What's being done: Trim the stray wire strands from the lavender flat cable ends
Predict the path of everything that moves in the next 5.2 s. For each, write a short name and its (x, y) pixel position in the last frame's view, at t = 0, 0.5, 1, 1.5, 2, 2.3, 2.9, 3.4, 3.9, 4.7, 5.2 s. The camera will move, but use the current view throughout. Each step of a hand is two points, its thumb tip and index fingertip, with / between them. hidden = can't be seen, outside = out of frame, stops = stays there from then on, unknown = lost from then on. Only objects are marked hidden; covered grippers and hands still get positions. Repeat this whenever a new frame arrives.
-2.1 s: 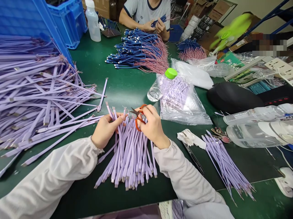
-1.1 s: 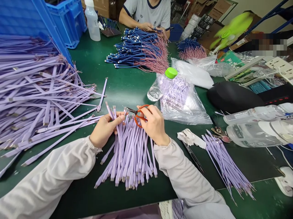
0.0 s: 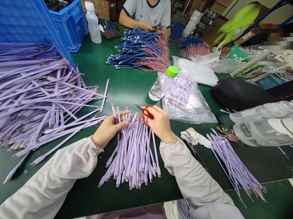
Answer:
orange-handled scissors: (145, 113) (139, 122) (138, 121) (138, 120) (138, 120) (138, 119) (141, 116) (138, 118) (139, 118) (141, 113) (137, 121)
left hand: (132, 121)/(130, 113) (132, 121)/(129, 121) (133, 119)/(129, 119) (132, 118)/(129, 118) (131, 117)/(130, 117) (131, 117)/(130, 118) (130, 116)/(132, 116) (130, 117)/(131, 119) (130, 115)/(131, 118) (131, 115)/(130, 117) (129, 117)/(127, 108)
right hand: (146, 112)/(141, 112) (137, 120)/(130, 118) (136, 120)/(129, 118) (137, 120)/(129, 116) (136, 120)/(129, 117) (136, 119)/(129, 115) (137, 116)/(130, 109) (135, 118)/(128, 109) (134, 118)/(131, 107) (144, 113)/(141, 111) (132, 126)/(134, 128)

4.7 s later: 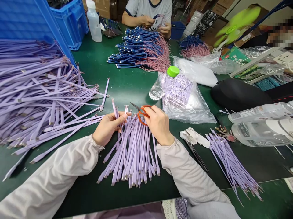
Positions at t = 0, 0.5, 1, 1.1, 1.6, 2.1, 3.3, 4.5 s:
orange-handled scissors: (141, 113) (138, 121) (135, 125) (135, 125) (134, 126) (142, 116) (139, 115) (142, 120)
left hand: (131, 114)/(130, 116) (130, 116)/(128, 108) (130, 117)/(129, 108) (130, 117)/(129, 108) (131, 118)/(129, 108) (128, 112)/(129, 115) (132, 117)/(130, 113) (132, 116)/(128, 117)
right hand: (145, 112)/(141, 110) (132, 125)/(134, 127) (127, 133)/(132, 136) (128, 132)/(131, 135) (125, 131)/(131, 133) (136, 117)/(130, 112) (136, 115)/(130, 110) (144, 123)/(140, 123)

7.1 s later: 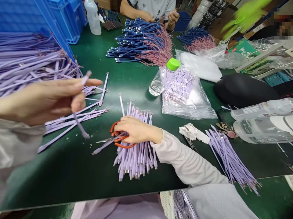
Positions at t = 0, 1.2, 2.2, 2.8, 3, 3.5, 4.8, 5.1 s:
orange-handled scissors: (116, 137) (137, 115) (121, 139) (139, 116) (138, 114) (135, 112) stops
small bunch of lavender flat cables: (78, 106) (121, 132) hidden hidden hidden hidden hidden hidden
pair of lavender flat cables: hidden hidden hidden (112, 128) (116, 132) (113, 130) stops
left hand: (92, 90)/(97, 90) (123, 113)/(125, 113) (93, 85)/(94, 84) (126, 109)/(123, 110) (128, 115)/(126, 114) (122, 107)/(123, 111) (124, 111)/(125, 115) (126, 111)/(125, 116)
right hand: (119, 137)/(116, 136) (137, 114)/(128, 111) (122, 138)/(125, 141) (130, 116)/(129, 114) (132, 114)/(132, 107) (139, 111)/(136, 109) (136, 112)/(134, 112) (137, 111)/(135, 111)

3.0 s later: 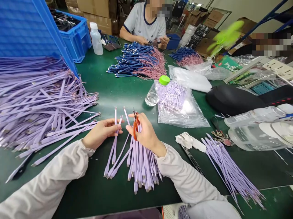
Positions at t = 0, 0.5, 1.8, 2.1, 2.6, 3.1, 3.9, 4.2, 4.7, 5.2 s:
orange-handled scissors: (136, 124) (133, 122) (132, 123) (133, 123) (130, 133) (129, 132) (135, 124) (130, 121) (131, 121) (133, 120)
left hand: (126, 125)/(124, 124) (120, 118)/(121, 121) (122, 121)/(123, 125) (123, 122)/(123, 126) (120, 120)/(120, 119) (120, 121)/(120, 119) (122, 122)/(122, 115) stops
right hand: (129, 125)/(129, 118) (137, 121)/(133, 119) (134, 122)/(132, 122) (135, 121)/(133, 121) (123, 139)/(123, 142) (120, 139)/(126, 144) (128, 125)/(126, 123) (137, 121)/(134, 119) (138, 120)/(135, 119) (138, 120)/(135, 117)

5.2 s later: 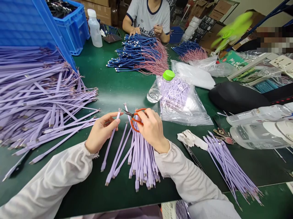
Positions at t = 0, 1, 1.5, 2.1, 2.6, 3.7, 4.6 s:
orange-handled scissors: (134, 117) (133, 118) (132, 120) (131, 121) (132, 123) (116, 147) (124, 139)
pair of lavender flat cables: (111, 139) (111, 142) (109, 144) (103, 139) (112, 145) hidden hidden
handful of lavender flat cables: (65, 130) (65, 130) (65, 130) (65, 130) (65, 130) (63, 128) (100, 132)
left hand: (121, 118)/(122, 114) (121, 118)/(121, 121) (123, 119)/(122, 119) (120, 120)/(120, 121) (124, 123)/(124, 123) (85, 126)/(87, 117) (117, 123)/(114, 120)
right hand: (139, 117)/(137, 114) (137, 117)/(134, 114) (137, 118)/(132, 114) (137, 119)/(133, 118) (133, 123)/(124, 117) (123, 141)/(120, 147) (125, 140)/(128, 142)

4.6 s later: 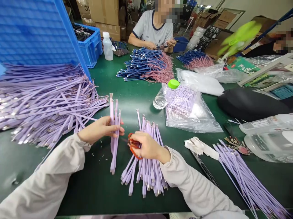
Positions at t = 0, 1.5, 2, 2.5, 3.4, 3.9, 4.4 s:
orange-handled scissors: (131, 144) (140, 126) stops
handful of lavender flat cables: (114, 134) (125, 140) (122, 139) (123, 139) (127, 143) stops
left hand: (127, 127)/(124, 124) (136, 129)/(128, 131) (131, 123)/(128, 129) (131, 123)/(129, 131) (134, 129)/(130, 129) (133, 126)/(130, 128) (133, 126)/(130, 129)
right hand: (133, 144)/(136, 146) (140, 127)/(133, 122) (146, 123)/(141, 121) (145, 122)/(142, 121) (139, 127)/(132, 124) (138, 126)/(131, 120) (138, 125)/(132, 121)

